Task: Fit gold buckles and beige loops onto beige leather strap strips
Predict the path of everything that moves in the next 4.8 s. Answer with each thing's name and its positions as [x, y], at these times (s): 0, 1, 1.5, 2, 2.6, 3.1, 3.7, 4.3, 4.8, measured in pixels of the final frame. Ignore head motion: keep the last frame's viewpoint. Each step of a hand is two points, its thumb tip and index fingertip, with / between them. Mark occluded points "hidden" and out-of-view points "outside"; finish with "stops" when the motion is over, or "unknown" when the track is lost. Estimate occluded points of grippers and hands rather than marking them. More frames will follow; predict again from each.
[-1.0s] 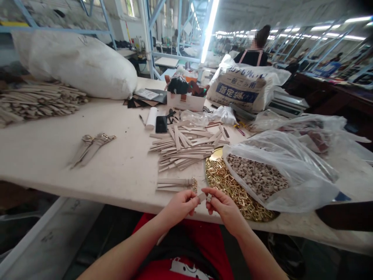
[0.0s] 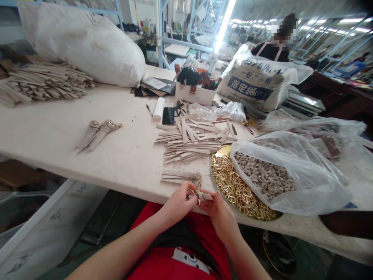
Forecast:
beige leather strap: [202, 196] [196, 204] [195, 204] [192, 207] [191, 207] [190, 210] [190, 205] [191, 184] [190, 185]
small beige loop: [200, 196] [199, 204] [197, 203] [195, 207] [194, 207] [192, 210] [192, 205] [193, 184] hidden
bunch of buckled beige straps: [181, 177] [181, 177] [181, 177] [181, 177] [181, 177] [181, 177] [181, 177] [181, 177] [190, 178]
left hand: [196, 198]/[196, 192] [199, 215]/[200, 200] [195, 207]/[199, 208] [194, 211]/[197, 208] [196, 212]/[194, 212] [190, 208]/[192, 211] [190, 211]/[187, 217] [191, 186]/[187, 190] [184, 183]/[191, 176]
right hand: [214, 193]/[202, 193] [204, 197]/[204, 192] [202, 197]/[202, 198] [198, 204]/[199, 206] [198, 206]/[199, 207] [197, 207]/[198, 209] [196, 203]/[197, 206] [199, 181]/[197, 183] [203, 182]/[202, 177]

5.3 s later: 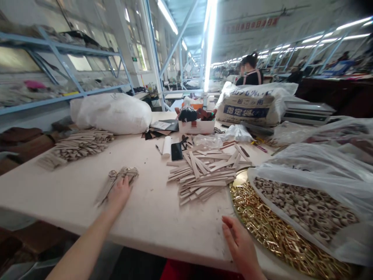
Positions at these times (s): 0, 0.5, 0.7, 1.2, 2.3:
bunch of buckled beige straps: [124, 178] [144, 177] stops
beige leather strap: hidden hidden [197, 175] [191, 174] [240, 235]
small beige loop: hidden hidden hidden [304, 197] [266, 210]
left hand: [130, 186]/[127, 177] [193, 167]/[198, 164] [197, 170]/[196, 171] [191, 177]/[192, 171] [241, 239]/[249, 235]
right hand: [225, 228]/[223, 221] [224, 226]/[219, 221] [223, 227]/[218, 221] [306, 198]/[299, 194] [268, 211]/[263, 208]

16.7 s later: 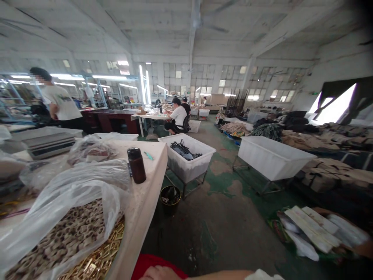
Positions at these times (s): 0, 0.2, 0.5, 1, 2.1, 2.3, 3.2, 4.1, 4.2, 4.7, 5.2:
small beige loop: hidden hidden hidden hidden hidden [88, 241] outside outside outside outside outside

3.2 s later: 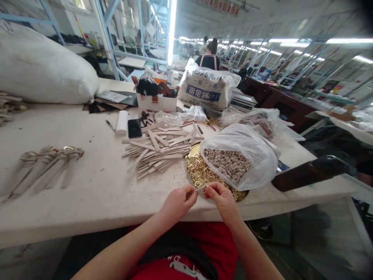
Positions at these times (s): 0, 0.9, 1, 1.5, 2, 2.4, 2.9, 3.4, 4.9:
beige leather strap: [198, 191] [195, 201] [195, 203] [192, 209] [187, 214] [185, 212] [186, 215] [188, 214] [164, 180]
gold buckle: hidden [195, 199] [196, 201] [205, 204] [200, 210] [198, 209] [197, 212] [203, 212] [181, 183]
small beige loop: [205, 188] [197, 201] [198, 203] [195, 207] [191, 214] [188, 213] [189, 216] [192, 214] hidden
left hand: [196, 193]/[195, 201] [195, 203]/[194, 198] [193, 204]/[191, 199] [195, 214]/[194, 209] [193, 216]/[191, 216] [188, 214]/[190, 215] [186, 220]/[191, 217] [191, 216]/[187, 227] [179, 195]/[187, 189]
right hand: [206, 188]/[206, 191] [200, 199]/[196, 200] [199, 202]/[194, 204] [200, 201]/[205, 204] [194, 210]/[194, 213] [193, 209]/[192, 211] [194, 214]/[190, 215] [195, 211]/[191, 210] [204, 181]/[201, 180]

